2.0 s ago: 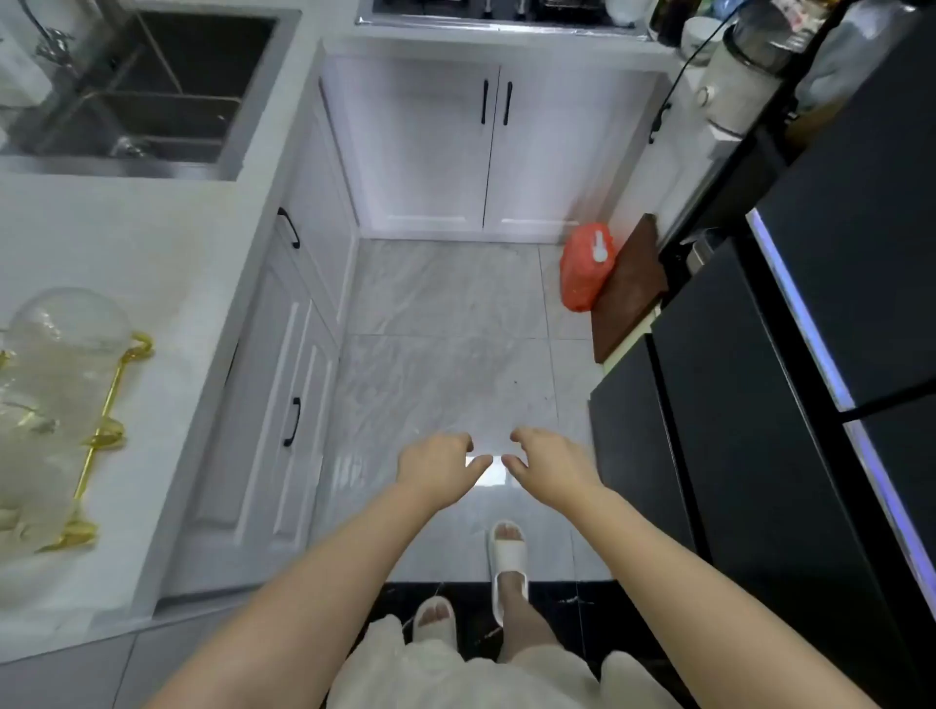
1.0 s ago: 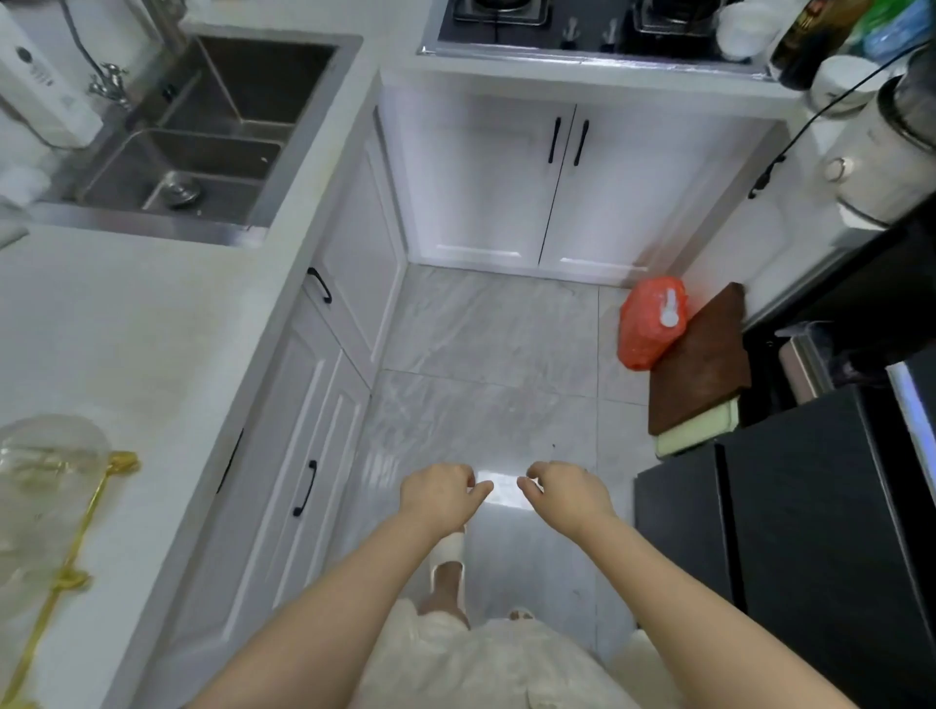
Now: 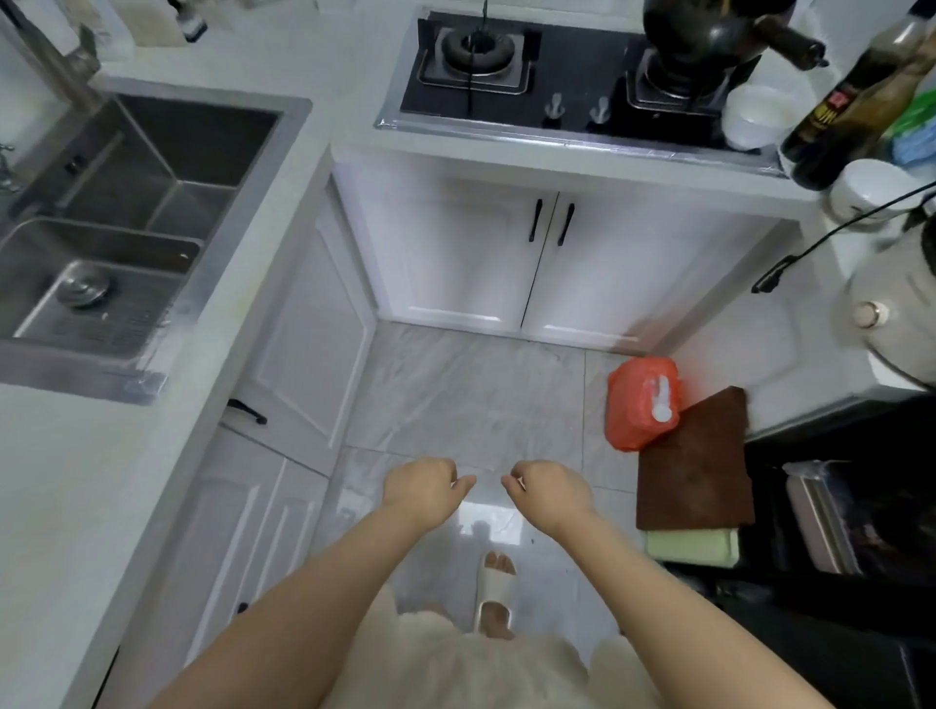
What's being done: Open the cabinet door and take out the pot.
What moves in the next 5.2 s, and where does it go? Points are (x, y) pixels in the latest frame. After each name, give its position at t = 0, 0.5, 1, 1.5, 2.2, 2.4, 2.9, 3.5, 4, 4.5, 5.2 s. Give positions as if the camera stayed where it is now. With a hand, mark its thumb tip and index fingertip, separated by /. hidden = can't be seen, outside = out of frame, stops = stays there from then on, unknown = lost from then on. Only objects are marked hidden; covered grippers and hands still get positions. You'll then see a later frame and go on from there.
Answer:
white cabinet door with black handle: (448, 251) (448, 251) (448, 251) (448, 251) (448, 251) (448, 251) (449, 253) (449, 260) (427, 264) (389, 278) (351, 290)
left hand: (470, 470)/(447, 477) (467, 371)/(450, 385) (471, 289)/(454, 306) (507, 242)/(491, 260) (531, 220)/(524, 216) (527, 225)/(527, 219) (526, 231)/(532, 230) (519, 259)/(520, 272) (480, 245)/(481, 241) (424, 287)/(415, 277) (319, 300)/(326, 279)
right hand: (510, 468)/(521, 484) (517, 374)/(524, 390) (512, 291)/(518, 308) (539, 246)/(544, 262) (540, 226)/(541, 227) (534, 229)/(537, 223) (531, 232)/(531, 223) (529, 238)/(534, 228) (518, 262)/(510, 259) (427, 312)/(427, 307) (314, 337)/(316, 316)

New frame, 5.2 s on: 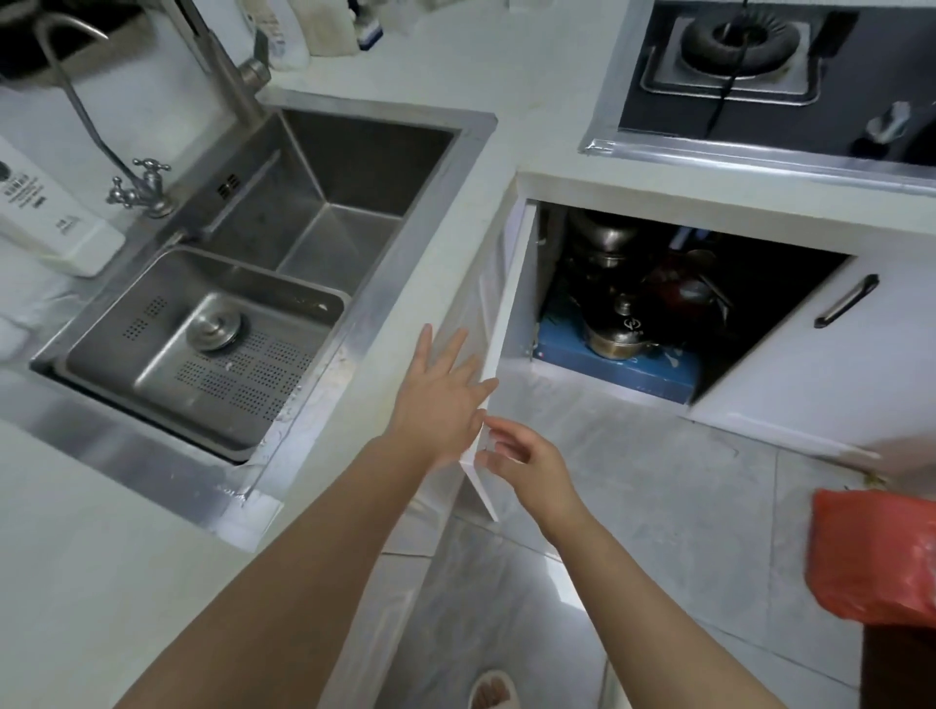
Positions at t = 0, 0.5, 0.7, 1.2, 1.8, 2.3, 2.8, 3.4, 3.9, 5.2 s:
white cabinet door with black handle: (497, 348) (499, 334) (501, 319) stops
steel pot with two black handles: (616, 330) (616, 330) (616, 330) (616, 330) (616, 330) (616, 330) (617, 331) (616, 328) (609, 337) (730, 359)
brown glass lid with steel knob: (620, 310) (620, 310) (620, 310) (620, 310) (620, 310) (620, 310) (621, 318) (620, 316) (612, 327) (736, 332)
left hand: (492, 404)/(501, 368) (495, 395)/(510, 359) (557, 425)/(572, 386) (648, 406)/(624, 383) (612, 365)/(595, 358) (602, 334)/(582, 323) (601, 333)/(589, 314) (605, 320)/(591, 305) (595, 332)/(582, 313) (702, 362)/(662, 322)
right hand: (478, 460)/(481, 422) (535, 442)/(538, 423) (590, 436)/(594, 417) (687, 412)/(692, 402) (660, 365)/(667, 362) (638, 348)/(652, 351) (624, 344)/(647, 342) (621, 335)/(649, 334) (614, 346)/(640, 338) (755, 380)/(805, 351)

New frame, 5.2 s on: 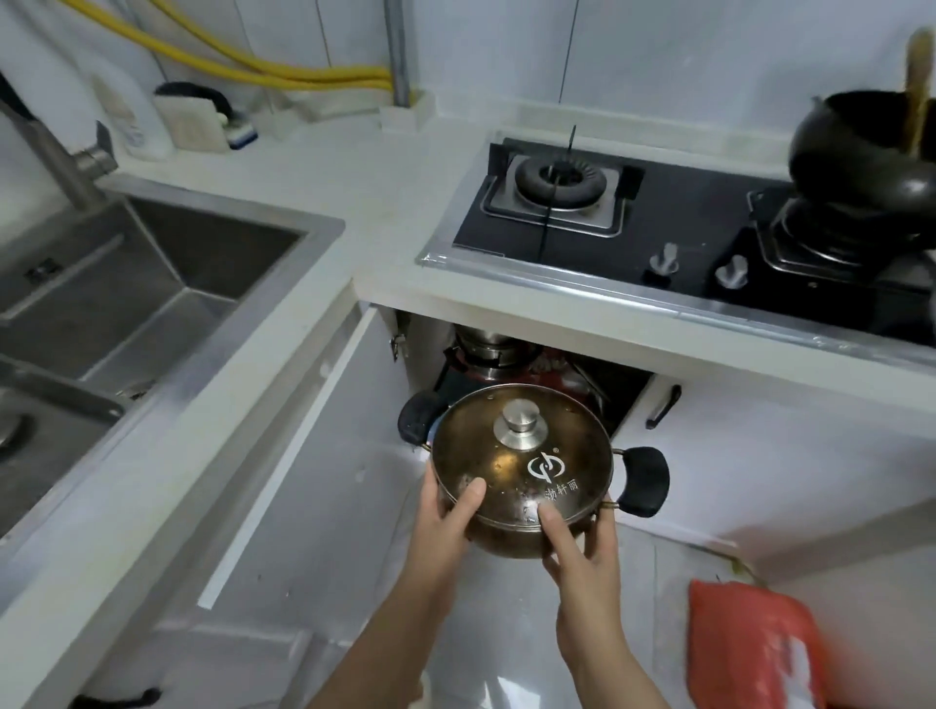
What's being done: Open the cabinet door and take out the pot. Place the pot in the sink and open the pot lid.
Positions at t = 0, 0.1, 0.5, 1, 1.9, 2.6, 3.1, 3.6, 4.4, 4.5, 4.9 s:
steel pot with two black handles: (522, 479) (524, 470) (380, 275) (139, 185) (122, 247) (150, 298) (164, 310) (184, 323) (176, 319) stops
brown glass lid with steel knob: (522, 453) (525, 441) (374, 230) (122, 146) (102, 228) (134, 283) (149, 296) (173, 312) (165, 308) (163, 305) (121, 242)
left hand: (493, 484)/(462, 439) (491, 479)/(456, 428) (303, 272)/(249, 220) (54, 175)/outside (96, 250)/(37, 251) (120, 302)/(82, 312) (135, 317)/(101, 328) (159, 338)/(135, 345) (123, 332)/(127, 326) (120, 327)/(115, 318) (69, 283)/(57, 257)
right hand: (538, 506)/(592, 470) (547, 503)/(602, 456) (399, 291)/(484, 234) (139, 178)/(214, 136) (148, 233)/(171, 221) (169, 282)/(188, 268) (181, 297)/(198, 288) (188, 315)/(215, 308) (147, 294)/(131, 285) (141, 290)/(128, 283) (98, 229)/(82, 212)

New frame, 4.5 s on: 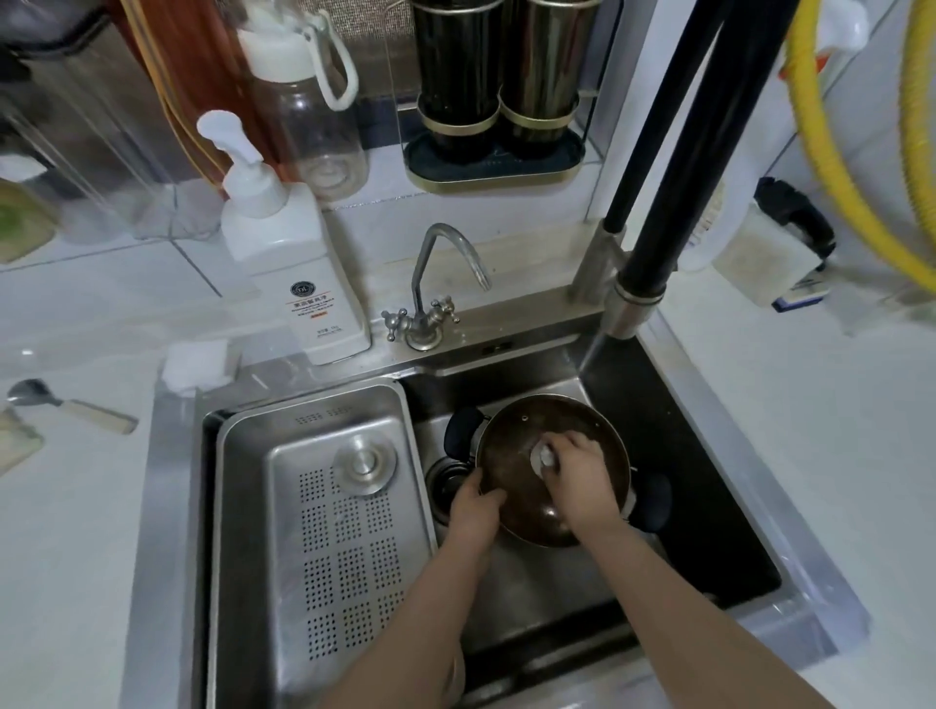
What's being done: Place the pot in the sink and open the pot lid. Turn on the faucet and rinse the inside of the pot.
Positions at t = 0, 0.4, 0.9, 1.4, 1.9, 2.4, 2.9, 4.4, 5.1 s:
steel pot with two black handles: (551, 475) (551, 475) (551, 475) (551, 475) (551, 475) (551, 475) (554, 468) (580, 449) (611, 453)
brown glass lid with steel knob: (553, 468) (580, 440) (747, 443) (822, 456) (810, 429) (827, 419) stops
left hand: (507, 497)/(510, 468) (509, 485)/(521, 444) (688, 477)/(695, 442) (798, 473)/(828, 464) (797, 444)/(779, 434) (689, 439)/(670, 419) (498, 463)/(485, 445) (546, 384)/(528, 383) (551, 377)/(532, 371)
right hand: (551, 460)/(546, 428) (579, 447)/(579, 403) (797, 428)/(796, 403) (887, 446)/(886, 447) (862, 409)/(849, 399) (729, 426)/(722, 391) (553, 510)/(547, 465) (673, 255)/(665, 243) (686, 262)/(665, 250)

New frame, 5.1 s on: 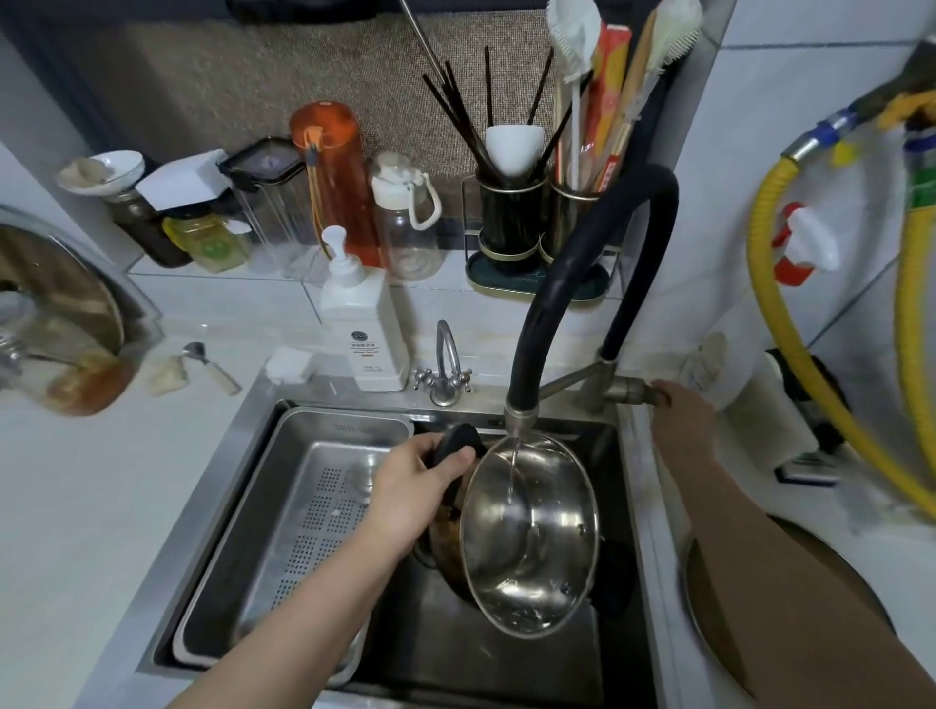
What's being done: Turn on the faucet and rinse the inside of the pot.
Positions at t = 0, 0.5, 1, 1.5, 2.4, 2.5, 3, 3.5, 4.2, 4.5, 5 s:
steel pot with two black handles: (519, 532) (511, 532) (455, 523) (407, 534) (459, 503) (474, 524) (517, 553) (503, 577) (451, 527) (517, 557) (515, 535)
left hand: (472, 449)/(467, 441) (464, 447)/(458, 446) (358, 438)/(367, 453) (287, 482)/(297, 462) (338, 464)/(349, 453) (357, 468)/(371, 458) (406, 469)/(415, 454) (403, 474)/(408, 468) (358, 430)/(364, 433) (407, 472)/(414, 463) (413, 477)/(414, 452)
right hand: (665, 402)/(655, 386) (654, 405)/(658, 396) (558, 521)/(585, 499) (545, 481)/(537, 472) (575, 504)/(576, 494) (585, 538)/(584, 520) (645, 593)/(647, 570) (639, 620)/(642, 599) (570, 563)/(591, 554) (647, 599)/(653, 590) (625, 588)/(654, 562)

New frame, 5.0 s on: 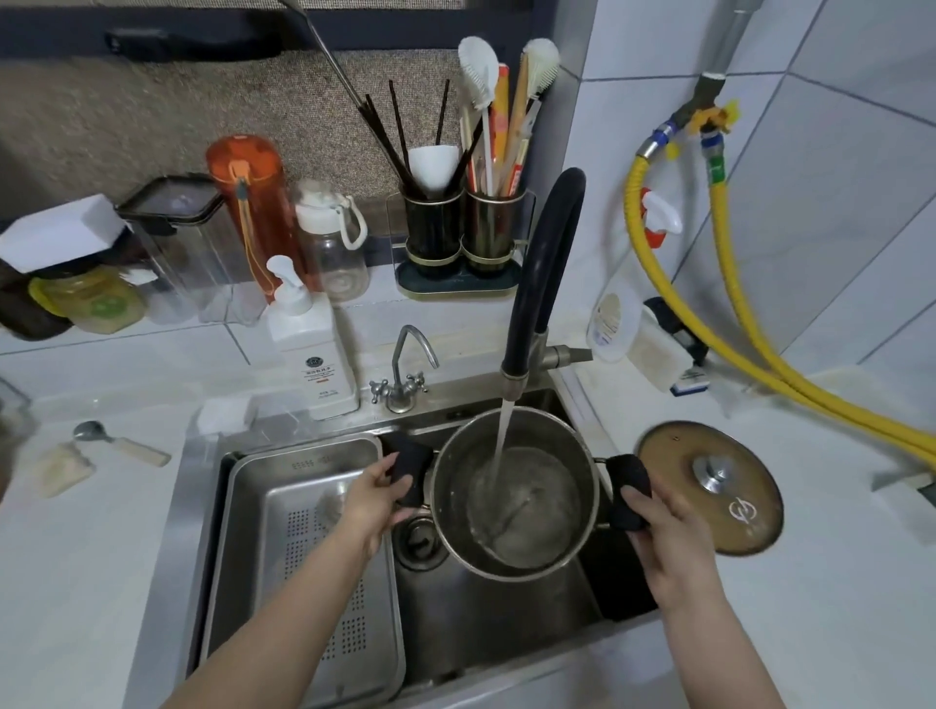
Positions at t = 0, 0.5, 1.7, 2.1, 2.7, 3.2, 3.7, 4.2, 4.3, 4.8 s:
steel pot with two black handles: (515, 494) (572, 465) (533, 517) (471, 514) (456, 472) (472, 455) (486, 463) (508, 445) (500, 457) (463, 468)
left hand: (408, 478)/(398, 457) (515, 459)/(476, 442) (426, 445)/(429, 457) (394, 433)/(386, 429) (350, 523)/(327, 504) (361, 484)/(347, 463) (380, 484)/(375, 506) (395, 463)/(386, 450) (386, 484)/(373, 457) (345, 513)/(327, 476)
right hand: (620, 491)/(630, 468) (648, 432)/(675, 392) (657, 489)/(661, 482) (569, 525)/(580, 513) (566, 436)/(558, 430) (582, 435)/(581, 436) (595, 458)/(595, 461) (609, 483)/(605, 473) (603, 485)/(598, 466) (564, 477)/(559, 450)

